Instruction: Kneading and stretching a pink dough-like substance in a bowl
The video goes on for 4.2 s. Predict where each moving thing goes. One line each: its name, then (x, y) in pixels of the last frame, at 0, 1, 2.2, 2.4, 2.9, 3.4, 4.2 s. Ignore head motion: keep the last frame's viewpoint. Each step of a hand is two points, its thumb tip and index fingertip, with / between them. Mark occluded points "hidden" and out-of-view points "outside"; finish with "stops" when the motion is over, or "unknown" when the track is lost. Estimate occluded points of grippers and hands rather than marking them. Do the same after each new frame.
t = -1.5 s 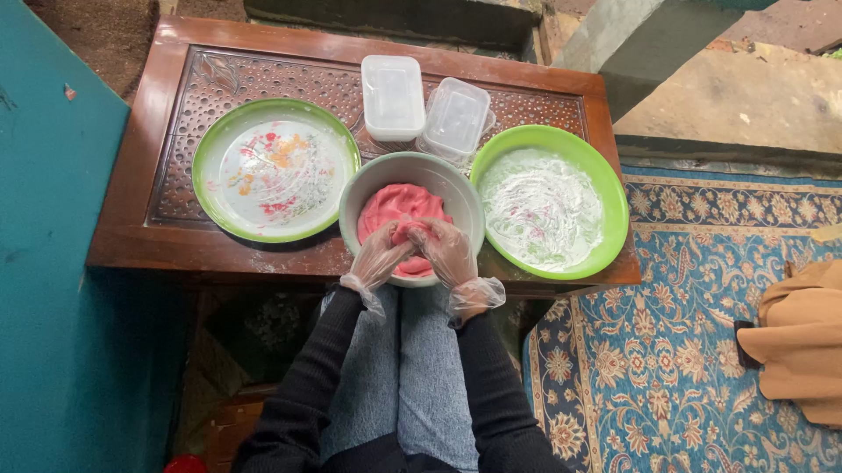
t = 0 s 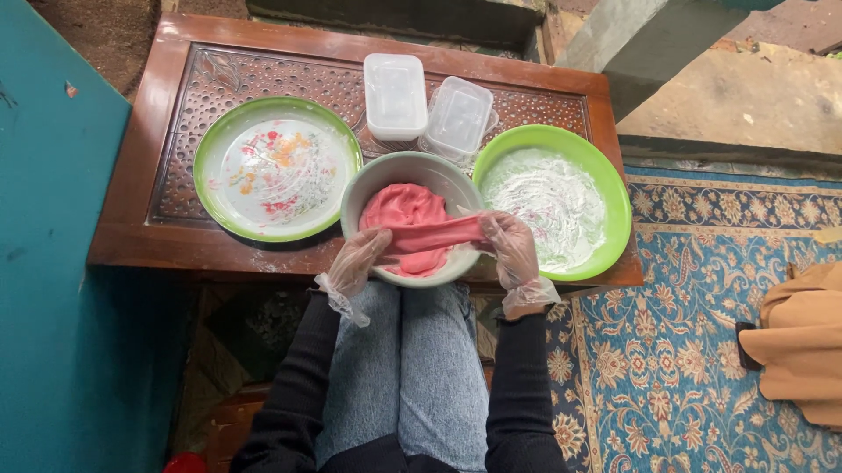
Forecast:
left hand: (390, 233)/(393, 230) (410, 211)/(424, 205) (401, 223)/(400, 227) (394, 206)/(398, 220) (398, 225)/(416, 219) (399, 218)/(401, 217) (418, 235)/(412, 221)
right hand: (484, 215)/(482, 217) (397, 254)/(412, 220) (475, 228)/(469, 225) (490, 226)/(484, 223) (457, 228)/(457, 199) (448, 231)/(445, 211) (454, 233)/(455, 231)

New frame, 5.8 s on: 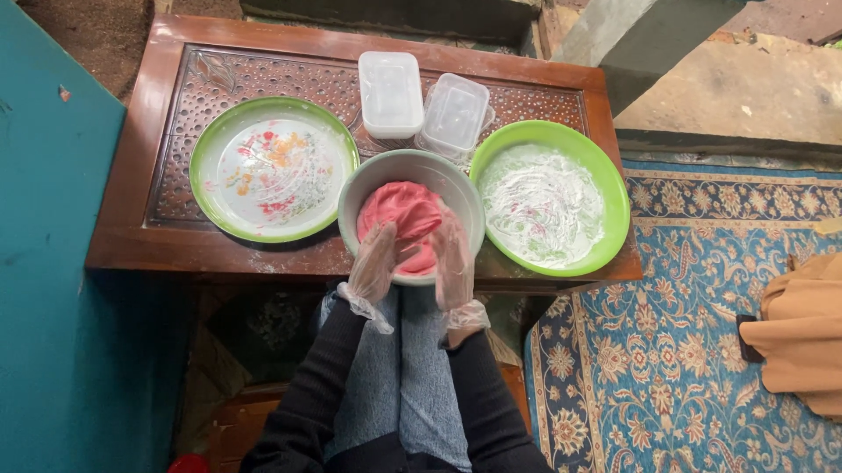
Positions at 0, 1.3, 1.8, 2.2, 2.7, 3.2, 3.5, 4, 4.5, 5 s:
left hand: (395, 225)/(392, 224) (368, 219)/(375, 215) (408, 230)/(411, 213) (388, 235)/(407, 221) (405, 226)/(400, 221) (375, 221)/(385, 221) (367, 224)/(380, 223) (413, 238)/(432, 210) (381, 215)/(388, 209) (420, 224)/(413, 203)
right hand: (464, 235)/(450, 218) (499, 215)/(483, 212) (456, 240)/(431, 213) (456, 226)/(448, 220) (464, 220)/(460, 213) (482, 226)/(475, 217) (501, 221)/(492, 215) (403, 245)/(421, 203) (414, 237)/(421, 223) (421, 228)/(424, 211)

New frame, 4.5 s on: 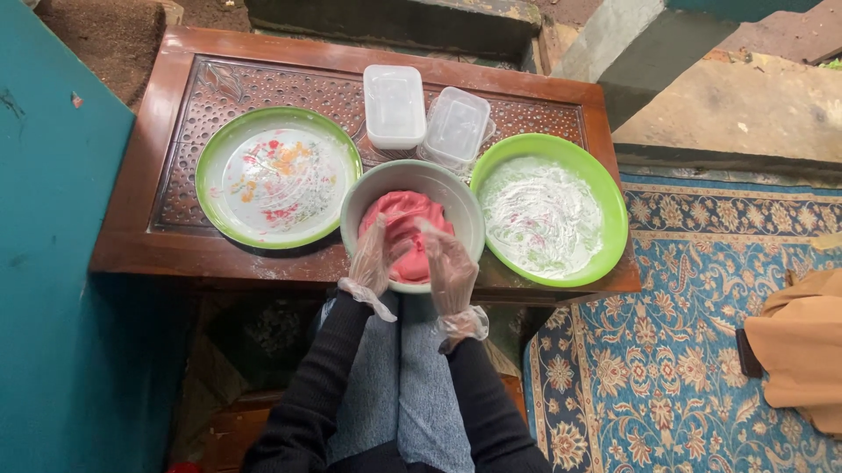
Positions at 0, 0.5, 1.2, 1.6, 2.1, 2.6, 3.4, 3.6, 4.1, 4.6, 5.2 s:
pink dough: (407, 230) (405, 230) (411, 235) (411, 228) (415, 210) (417, 212) (420, 212) (421, 215) (413, 210) (415, 211) (419, 215)
left hand: (381, 219)/(387, 213) (418, 228)/(413, 207) (415, 228)/(411, 215) (407, 231)/(398, 221) (408, 203)/(409, 195) (401, 195)/(410, 200) (402, 188)/(413, 199) (411, 183)/(415, 208) (414, 209)/(413, 199) (419, 210)/(417, 221) (414, 205)/(420, 239)
right hand: (413, 239)/(419, 226) (420, 231)/(423, 216) (423, 221)/(422, 214) (411, 231)/(422, 219) (416, 207)/(424, 193) (435, 193)/(432, 199) (496, 189)/(488, 191) (502, 195)/(498, 197) (402, 216)/(410, 189) (415, 216)/(428, 202) (467, 203)/(461, 202)

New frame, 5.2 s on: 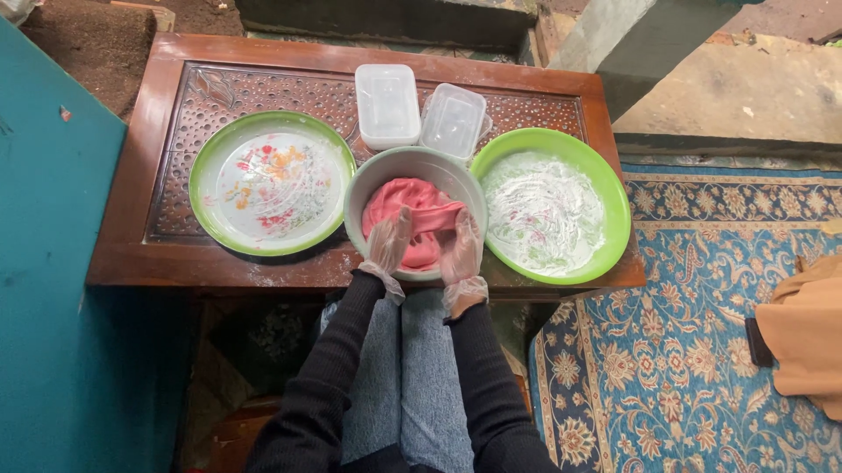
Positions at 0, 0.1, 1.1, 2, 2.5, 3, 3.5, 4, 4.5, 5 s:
left hand: (407, 208)/(415, 243) (409, 207)/(415, 237) (423, 210)/(423, 206) (420, 211)/(415, 231) (399, 203)/(401, 217) (381, 198)/(392, 209) (428, 207)/(429, 208) (384, 208)/(400, 201) (416, 212)/(407, 228) (390, 209)/(389, 209)
right hand: (462, 204)/(456, 204) (464, 203)/(458, 203) (418, 223)/(424, 193) (427, 214)/(426, 213) (447, 201)/(443, 204) (475, 205)/(470, 202) (449, 201)/(453, 193) (447, 220)/(453, 207) (420, 219)/(426, 206) (443, 213)/(442, 206)

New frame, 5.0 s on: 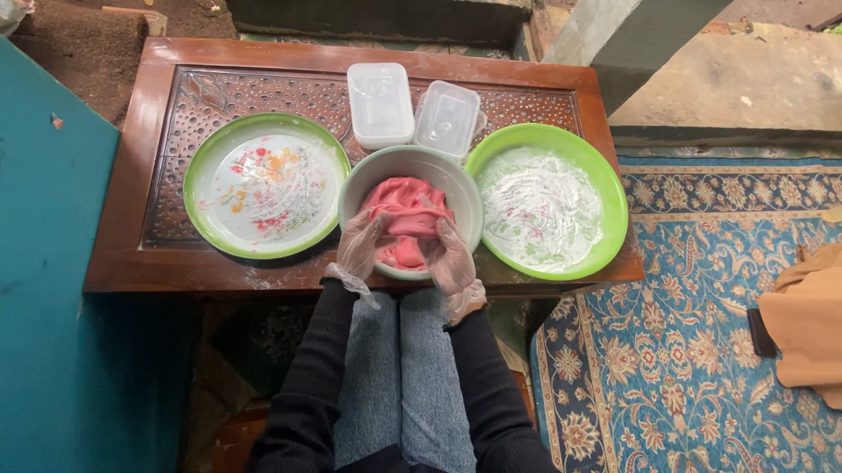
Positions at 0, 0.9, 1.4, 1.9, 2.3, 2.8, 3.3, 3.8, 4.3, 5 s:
left hand: (385, 213)/(384, 213) (380, 201)/(383, 198) (382, 215)/(395, 201) (402, 217)/(399, 214) (389, 210)/(392, 213) (378, 209)/(383, 220) (394, 236)/(396, 208) (402, 220)/(398, 205) (403, 222)/(401, 218) (391, 212)/(392, 217)
right hand: (438, 215)/(437, 209) (476, 209)/(480, 199) (374, 237)/(389, 203) (431, 214)/(434, 217) (461, 217)/(450, 210) (494, 220)/(482, 216) (376, 243)/(403, 201) (422, 235)/(434, 212) (455, 220)/(452, 212) (495, 214)/(481, 207)

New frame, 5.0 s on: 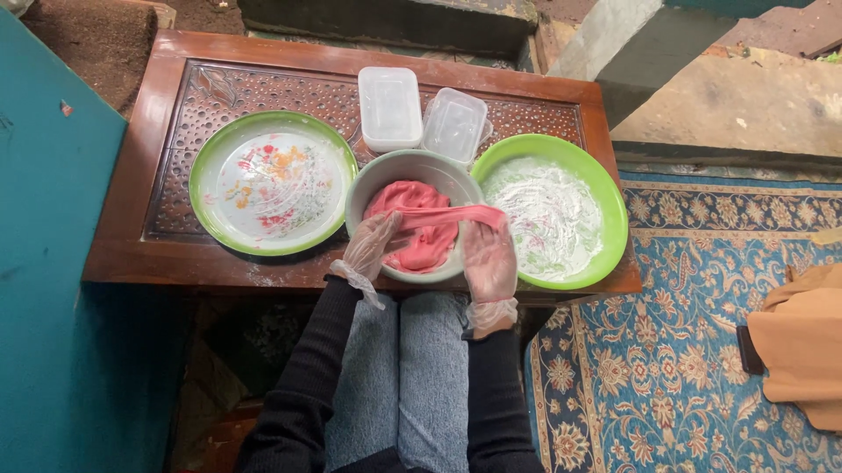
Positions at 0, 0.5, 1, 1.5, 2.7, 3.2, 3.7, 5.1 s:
left hand: (401, 213)/(400, 218) (396, 215)/(392, 215) (394, 224)/(404, 218) (417, 234)/(417, 238) (408, 235)/(414, 226) (391, 236)/(389, 219) (404, 233)/(405, 226) (405, 219)/(408, 216)
right hand: (504, 220)/(490, 212) (400, 247)/(407, 216) (411, 250)/(412, 219) (416, 243)/(425, 241) (421, 240)/(418, 229) (449, 229)/(440, 223) (412, 247)/(414, 229) (456, 234)/(452, 216)

